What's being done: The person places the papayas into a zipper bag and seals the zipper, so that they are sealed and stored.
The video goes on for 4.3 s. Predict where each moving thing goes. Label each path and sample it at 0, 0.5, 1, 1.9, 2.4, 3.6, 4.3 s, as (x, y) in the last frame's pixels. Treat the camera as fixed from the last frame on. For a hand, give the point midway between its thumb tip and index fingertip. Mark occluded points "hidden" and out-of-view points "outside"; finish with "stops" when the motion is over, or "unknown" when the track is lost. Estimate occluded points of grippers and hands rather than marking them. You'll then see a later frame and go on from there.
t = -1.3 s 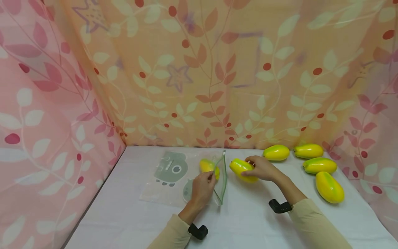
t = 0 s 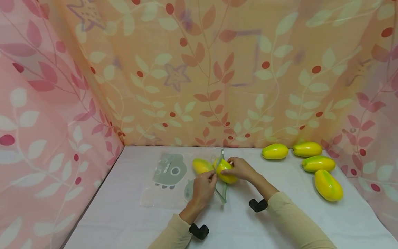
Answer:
yellow-green papaya: (203, 167) (202, 167) (196, 167) (190, 167) stops
yellow-green papaya: (226, 171) (224, 172) (218, 169) (210, 167) stops
right hand: (224, 169) (226, 171) (220, 169) (216, 169) (226, 163) (256, 159) (283, 161)

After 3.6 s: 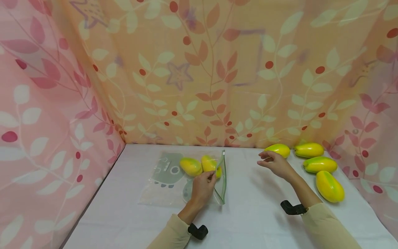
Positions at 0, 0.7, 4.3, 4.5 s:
yellow-green papaya: (330, 187) (330, 187) hidden (320, 186)
right hand: (258, 159) (285, 161) unknown

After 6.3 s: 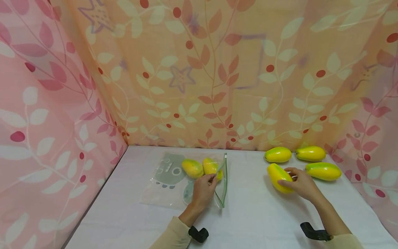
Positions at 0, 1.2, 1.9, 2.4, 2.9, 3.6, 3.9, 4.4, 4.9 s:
yellow-green papaya: (192, 168) (192, 168) (192, 168) (191, 168) (188, 167) (187, 166) (187, 166) (183, 165) (181, 166)
yellow-green papaya: (213, 168) (213, 168) (213, 168) (211, 168) (208, 168) (205, 168) (205, 168) (201, 167) (198, 167)
yellow-green papaya: (280, 178) (254, 177) (238, 179) (233, 179) (229, 176) (224, 173) (224, 173) (219, 169) (215, 167)
right hand: (282, 176) (255, 176) (238, 178) (233, 179) (228, 174) (224, 171) (227, 174) (222, 171) (221, 171)

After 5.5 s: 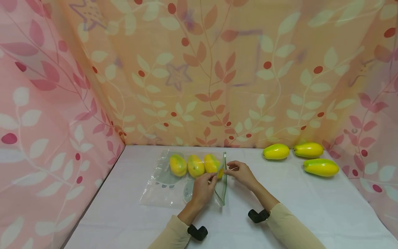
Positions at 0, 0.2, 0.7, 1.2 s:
right hand: (225, 169) (230, 167) (242, 164) (258, 162)

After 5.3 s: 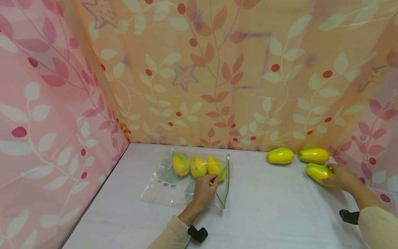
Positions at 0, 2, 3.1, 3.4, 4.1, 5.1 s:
yellow-green papaya: hidden (301, 171) (283, 167) (275, 168) (256, 173) (237, 179)

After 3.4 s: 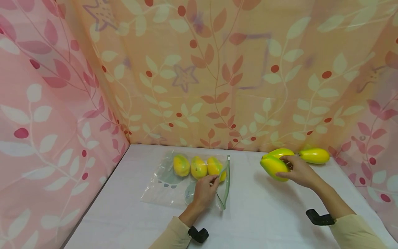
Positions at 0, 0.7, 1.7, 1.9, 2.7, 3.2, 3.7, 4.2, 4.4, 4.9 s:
yellow-green papaya: (182, 165) (182, 165) (180, 165) (178, 165) (173, 164) (173, 164) (171, 164) (169, 164) (168, 164) (166, 165)
yellow-green papaya: (199, 167) (199, 167) (196, 167) (195, 167) (190, 165) (190, 165) (188, 166) (187, 166) (185, 166) (183, 167)
yellow-green papaya: (217, 169) (217, 169) (214, 167) (213, 167) (208, 166) (208, 166) (205, 166) (203, 166) (202, 166) (200, 166)
yellow-green papaya: (275, 168) (256, 173) (237, 179) (236, 179) (230, 178) (228, 175) (222, 171) (220, 168) (218, 166) (216, 166)
right hand: (277, 168) (257, 174) (237, 178) (235, 178) (229, 177) (229, 176) (226, 174) (226, 170) stops

